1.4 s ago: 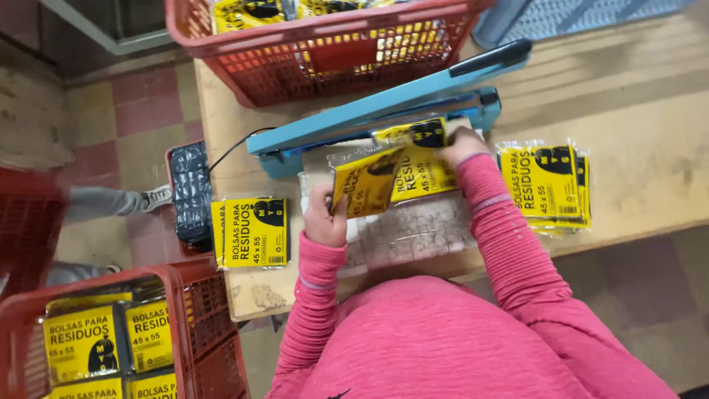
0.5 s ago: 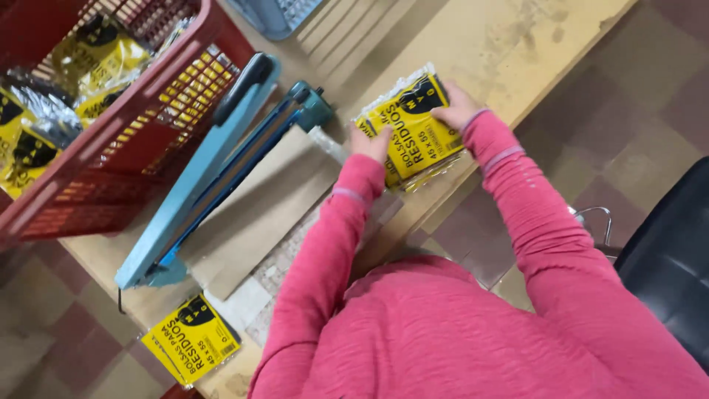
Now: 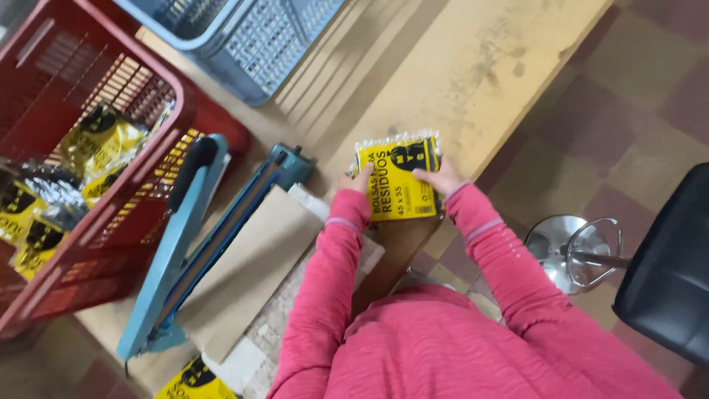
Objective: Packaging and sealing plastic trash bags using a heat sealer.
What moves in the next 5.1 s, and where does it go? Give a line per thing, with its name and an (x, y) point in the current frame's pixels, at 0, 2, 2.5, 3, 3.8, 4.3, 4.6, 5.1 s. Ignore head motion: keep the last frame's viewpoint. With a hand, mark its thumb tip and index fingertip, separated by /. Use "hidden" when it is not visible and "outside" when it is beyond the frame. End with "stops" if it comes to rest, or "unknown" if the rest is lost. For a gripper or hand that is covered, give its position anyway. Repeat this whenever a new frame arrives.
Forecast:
yellow trash bag pack: (399, 180) (195, 87) hidden hidden hidden hidden hidden hidden
small stack of yellow packs: (399, 186) (146, 111) hidden hidden hidden hidden hidden hidden
yellow trash bag pack: (199, 383) (199, 383) (199, 383) (226, 378) (171, 393) (301, 246) (306, 224) (284, 216)
yellow trash bag pack: outside outside outside (205, 380) (185, 395) (270, 274) (276, 271) (243, 275)
right hand: (414, 171)/(422, 156) (175, 88)/(176, 56) (206, 128)/(215, 115) unknown

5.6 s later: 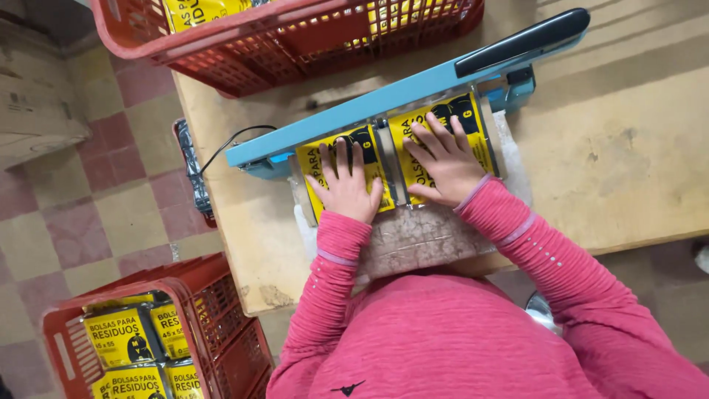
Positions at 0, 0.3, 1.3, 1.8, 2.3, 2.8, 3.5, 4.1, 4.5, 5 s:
blue heat sealer arm: (404, 92) (404, 92) (372, 103) (377, 104) (380, 78) (385, 70) stops
yellow trash bag pack: (443, 146) (442, 149) (442, 142) (442, 142) (442, 142) (440, 139) (395, 187) hidden hidden hidden
yellow trash bag pack: (346, 175) (347, 176) (347, 152) (344, 171) (342, 181) (353, 195) (381, 215) (552, 164) hidden hidden
stack of yellow packs: hidden hidden hidden hidden hidden hidden hidden hidden (196, 318) (219, 305)
left hand: (377, 180)/(355, 146) (379, 181)/(357, 146) (370, 212)/(361, 186) (343, 203)/(299, 179) (341, 178)/(290, 161) (338, 176)/(325, 168) (358, 172)/(340, 161) (334, 265)/(313, 252) (197, 326)/(190, 325) (224, 300)/(223, 262)
right hand: (409, 191)/(408, 142) (409, 189)/(410, 140) (428, 73)/(445, 55) (427, 80)/(444, 61) (489, 45)/(471, 42) (455, 143)/(495, 110) (430, 182)/(430, 164) (502, 164)/(493, 156) unknown

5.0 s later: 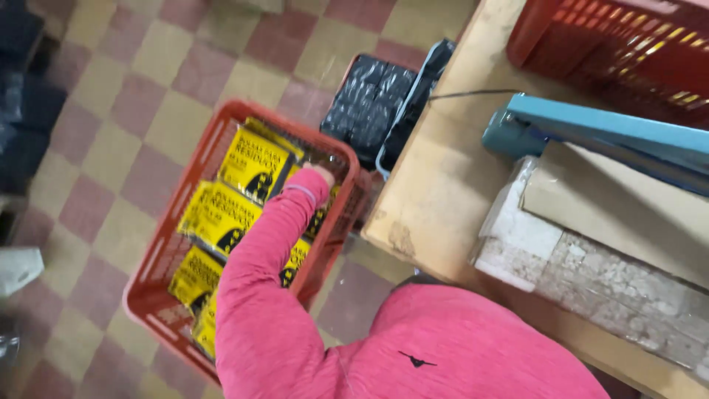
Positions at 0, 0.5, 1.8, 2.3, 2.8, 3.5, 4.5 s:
stack of yellow packs: (316, 202) (303, 207) hidden hidden (435, 156) (451, 174) (444, 184)

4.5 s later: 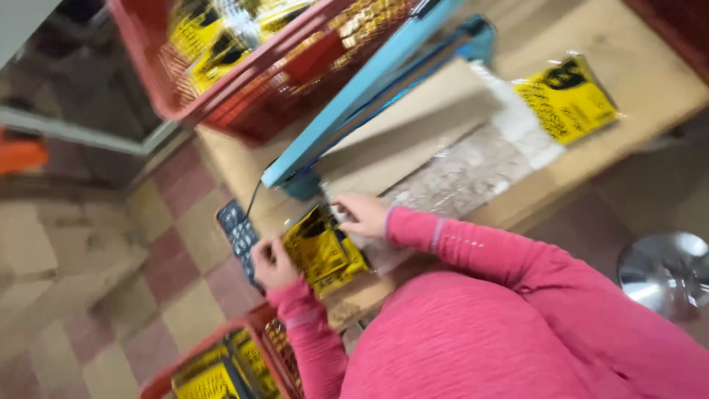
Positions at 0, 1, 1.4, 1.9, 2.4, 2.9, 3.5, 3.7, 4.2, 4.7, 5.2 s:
blue heat sealer arm: (366, 89) (366, 89) (366, 89) (366, 89) (366, 89) (366, 89) (366, 89) (366, 89) (366, 89) (395, 64) (385, 113)
yellow trash bag pack: (321, 246) (398, 185) (428, 177) (418, 190) (487, 210) (454, 140) (455, 135) (455, 138) (454, 135) stops
yellow trash bag pack: hidden (337, 253) (339, 260) (318, 232) (344, 255) (384, 182) (384, 178) (383, 177) stops
left hand: (278, 238)/(274, 240) (354, 179)/(357, 184) (308, 245)/(294, 253) (291, 243)/(291, 244) (304, 263)/(302, 263) (331, 164)/(327, 166) (431, 183)/(402, 158) (420, 179)/(396, 153) (405, 175)/(391, 147) (416, 175)/(399, 148) (435, 171)/(416, 143)
right hand: (342, 227)/(332, 203) (415, 133)/(414, 136) (442, 126)/(441, 126) (445, 162)/(443, 162) (505, 170)/(511, 168) (460, 82)/(462, 81) (436, 161)/(431, 123) (433, 161)/(429, 125) (432, 160)/(428, 123) (426, 68)/(430, 52) (424, 85)/(433, 76)

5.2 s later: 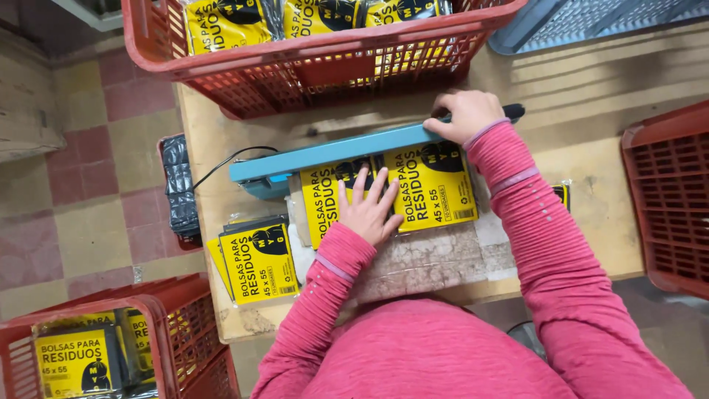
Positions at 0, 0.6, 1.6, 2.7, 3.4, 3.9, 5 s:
yellow trash bag pack: (432, 186) (432, 186) (432, 186) (426, 241) hidden hidden hidden
yellow trash bag pack: (346, 203) (340, 196) (347, 205) (411, 252) (495, 233) (545, 223) (549, 231)
yellow trash bag pack: hidden hidden hidden (287, 275) (273, 254) (283, 241) (369, 288)
left hand: (402, 218)/(394, 182) (397, 235)/(387, 198) (338, 206)/(299, 195) (381, 240)/(372, 215) (259, 238)/(231, 240) (249, 206)/(244, 204) (244, 323)/(236, 332)
right hand: (426, 126)/(438, 117) (422, 127)/(432, 117) (474, 146)/(467, 145) (455, 252)/(462, 219) unknown

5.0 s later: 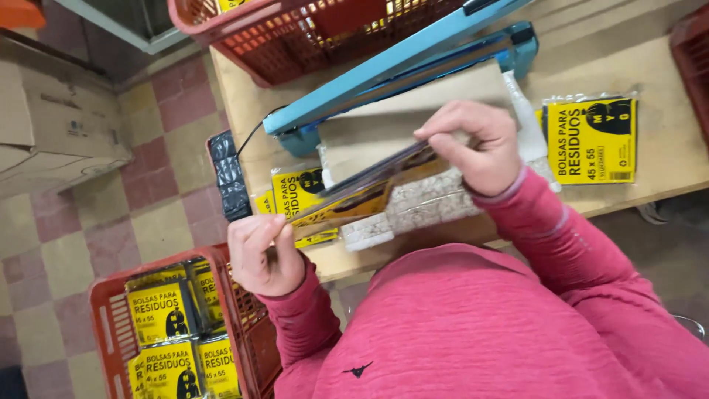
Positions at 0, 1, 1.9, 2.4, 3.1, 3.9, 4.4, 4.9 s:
blue heat sealer arm: (399, 61) (399, 61) (399, 61) (399, 61) (395, 83) (409, 76) (408, 77) (400, 83)
yellow trash bag pack: (399, 172) (460, 130) (454, 120) stops
yellow trash bag pack: (338, 207) (373, 162) (369, 157) (366, 149) stops
left hand: (286, 217)/(279, 218) (327, 128)/(317, 129) (401, 165)/(374, 130) (392, 153)/(368, 118) (439, 172)/(424, 131) (429, 183)/(421, 146) (420, 177)/(402, 140) (422, 170)/(398, 131)
right hand: (430, 144)/(421, 139) (479, 68)/(476, 68) (427, 151)/(432, 108) (427, 149)/(432, 104) (444, 47)/(456, 36) (451, 37)/(475, 27) (445, 35)/(466, 28) (449, 41)/(457, 34)

